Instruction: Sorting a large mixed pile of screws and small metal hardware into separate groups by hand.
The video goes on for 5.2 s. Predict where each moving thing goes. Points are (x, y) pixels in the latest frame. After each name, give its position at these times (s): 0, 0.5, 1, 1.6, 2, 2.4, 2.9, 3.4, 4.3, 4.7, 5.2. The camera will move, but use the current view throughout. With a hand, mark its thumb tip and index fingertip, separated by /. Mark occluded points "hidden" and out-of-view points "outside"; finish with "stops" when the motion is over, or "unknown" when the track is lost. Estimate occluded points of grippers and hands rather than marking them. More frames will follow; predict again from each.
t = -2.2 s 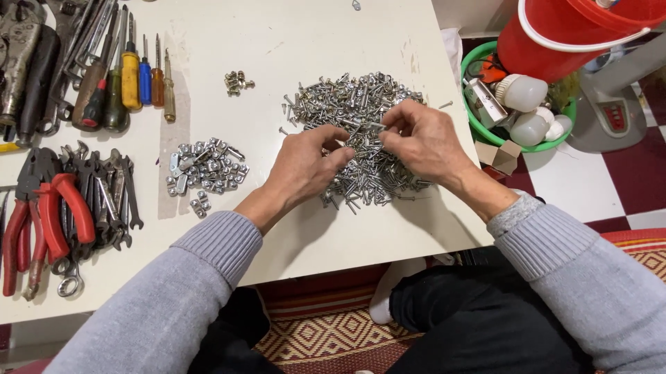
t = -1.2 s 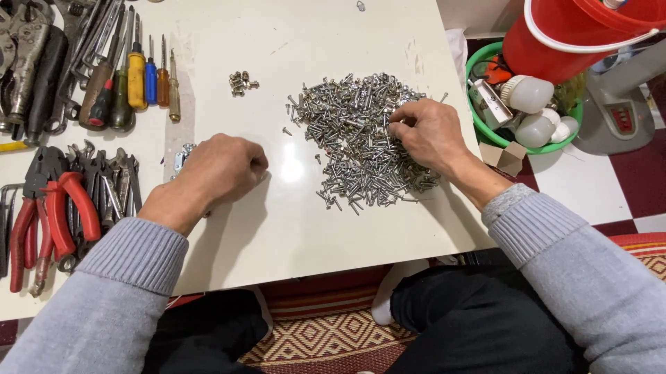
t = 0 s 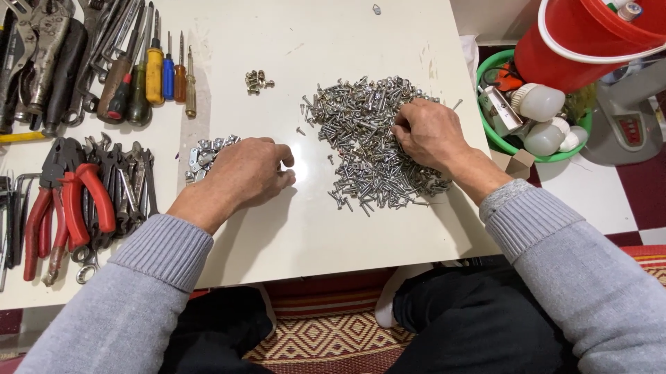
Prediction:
small silver metal clamp: hidden hidden hidden hidden hidden hidden (401, 122) (340, 148) hidden hidden (252, 178)
left hand: (282, 176)/(283, 166) (284, 180)/(285, 171) (288, 182)/(288, 171) (294, 183)/(294, 172) (294, 184)/(296, 172) (294, 184)/(296, 173) (315, 167)/(312, 159) (337, 157)/(341, 145) (254, 173)/(254, 166) (312, 192)/(313, 179) (322, 175)/(325, 166)
right hand: (399, 125)/(399, 126) (397, 132)/(398, 130) (403, 130)/(396, 130) (404, 128)/(397, 129) (400, 133)/(397, 131) (396, 136)/(399, 129) (393, 125)/(389, 123) (349, 151)/(343, 137) (419, 174)/(430, 163) (399, 168)/(401, 167) (388, 187)/(385, 182)

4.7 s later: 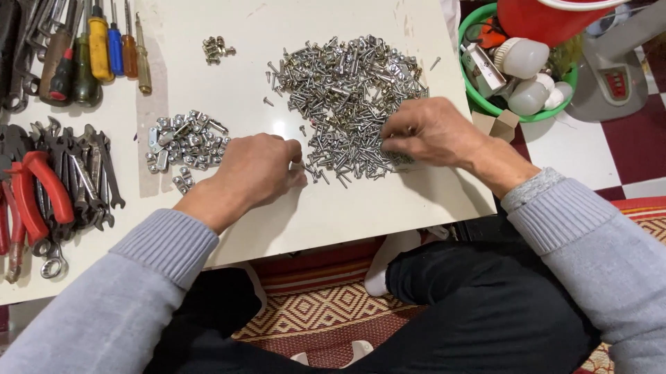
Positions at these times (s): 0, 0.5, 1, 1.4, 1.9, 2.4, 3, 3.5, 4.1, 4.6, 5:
left hand: (294, 176)/(294, 162) (303, 157)/(306, 148) (322, 142)/(327, 129) (324, 143)/(329, 134) (330, 147)/(331, 144) (323, 141)/(327, 139) (294, 167)/(291, 171) (306, 182)/(308, 183) (332, 176)/(334, 176) (337, 160)/(336, 161) (343, 160)/(340, 156)
right hand: (383, 143)/(385, 143) (372, 164)/(370, 160) (381, 147)/(375, 145) (380, 152)/(382, 145) (419, 134)/(418, 115) (393, 134)/(390, 120) (391, 111)/(390, 108) (371, 140)/(369, 138) (354, 156)/(352, 150) (352, 147)/(352, 142) (352, 151)/(352, 138)

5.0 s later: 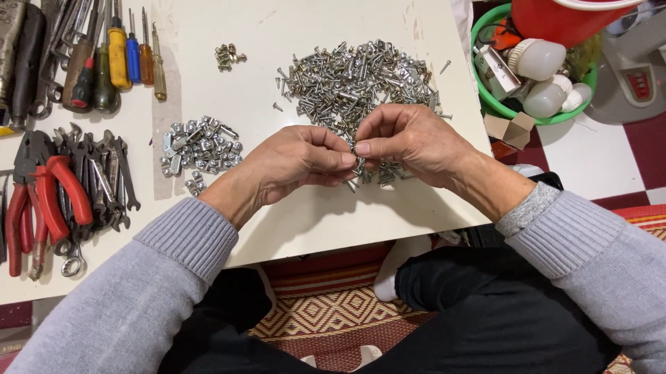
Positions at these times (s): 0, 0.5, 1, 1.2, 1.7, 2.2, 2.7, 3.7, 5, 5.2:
silver double-hole metal clamp: (355, 158) (320, 182) hidden hidden hidden (190, 214) stops
left hand: (351, 160)/(348, 155) (317, 191)/(320, 178) (215, 203)/(225, 204) (200, 205)/(205, 211) (240, 212)/(241, 213) (314, 183)/(307, 155) (320, 171)/(321, 153) (333, 181)/(338, 154) (327, 170)/(331, 161) (327, 172)/(332, 163)
right hand: (359, 150)/(359, 137) (359, 163)/(351, 157) (364, 149)/(356, 149) (361, 154)/(355, 150) (367, 146)/(361, 143) (375, 149)/(368, 153) (385, 133)/(379, 130) (364, 128)/(361, 124) (381, 139)/(376, 138) (357, 142)/(352, 144)

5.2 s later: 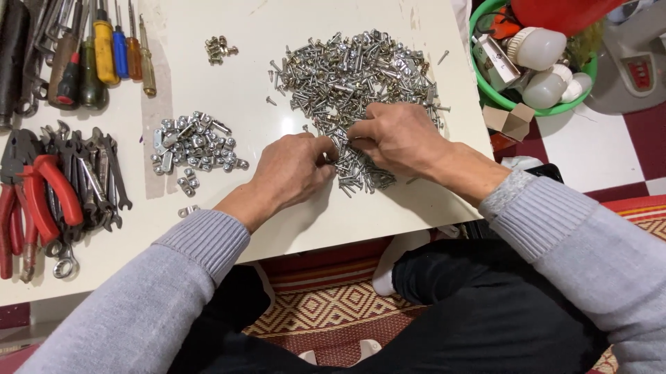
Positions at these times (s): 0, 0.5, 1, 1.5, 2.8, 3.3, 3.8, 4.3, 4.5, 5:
narrow silver metal clamp: hidden hidden (324, 151) hidden hidden hidden hidden (218, 190) stops
left hand: (327, 167)/(332, 158) (328, 174)/(338, 171) (323, 169)/(328, 167) (312, 164)/(311, 151) (240, 195)/(249, 191) (219, 194)/(230, 193) (258, 199)/(260, 184) (366, 223)/(365, 210) (372, 210)/(366, 198) (392, 196)/(387, 188)
right hand: (357, 137)/(352, 139) (348, 145)/(344, 140) (342, 145)/(338, 146) (341, 143)/(334, 141) (341, 202)/(343, 189) (351, 147)/(352, 149) (421, 95)/(416, 84) (418, 84)/(414, 79) (422, 85)/(424, 81) (418, 100)/(421, 90)

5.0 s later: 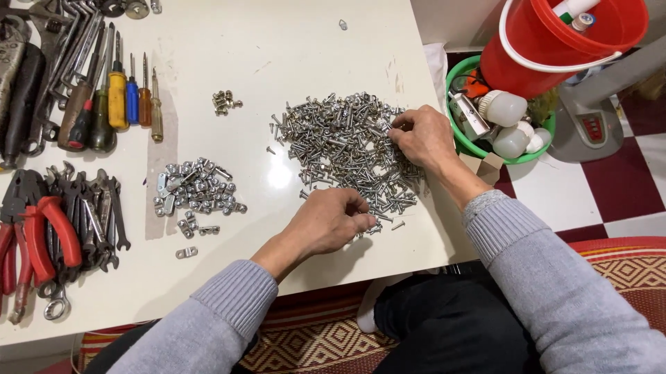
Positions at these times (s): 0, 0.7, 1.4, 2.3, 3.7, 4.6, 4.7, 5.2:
silver double-hole metal clamp: hidden (393, 132) (363, 155) hidden (213, 228) stops
left hand: (369, 224)/(365, 217) (373, 214)/(367, 213) (350, 169)/(341, 153) (287, 212)/(288, 205) (305, 233)/(294, 211) (317, 220)/(319, 208) (316, 214)/(318, 205) (327, 191)/(332, 181)
right hand: (392, 135)/(394, 127) (392, 141)/(393, 133) (369, 159)/(364, 133) (384, 202)/(379, 190) (381, 208)/(378, 204) (353, 204)/(341, 186) (353, 204)/(346, 191) (369, 181)/(366, 177)

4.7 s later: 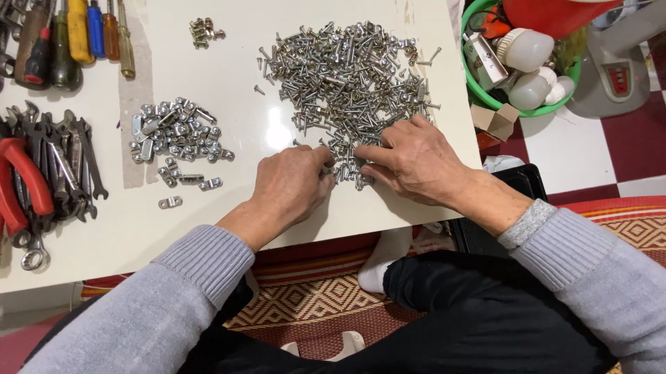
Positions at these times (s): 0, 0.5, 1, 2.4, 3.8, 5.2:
left hand: (323, 175)/(325, 165) (336, 149)/(342, 139) (343, 145)/(335, 139) (323, 169)/(326, 156) (271, 177)/(277, 171) (301, 149)/(305, 140)
right hand: (365, 165)/(357, 150) (384, 139)/(380, 135) (385, 141)/(369, 127) (412, 125)/(398, 115) (407, 124)/(405, 117) (409, 125)/(405, 117)

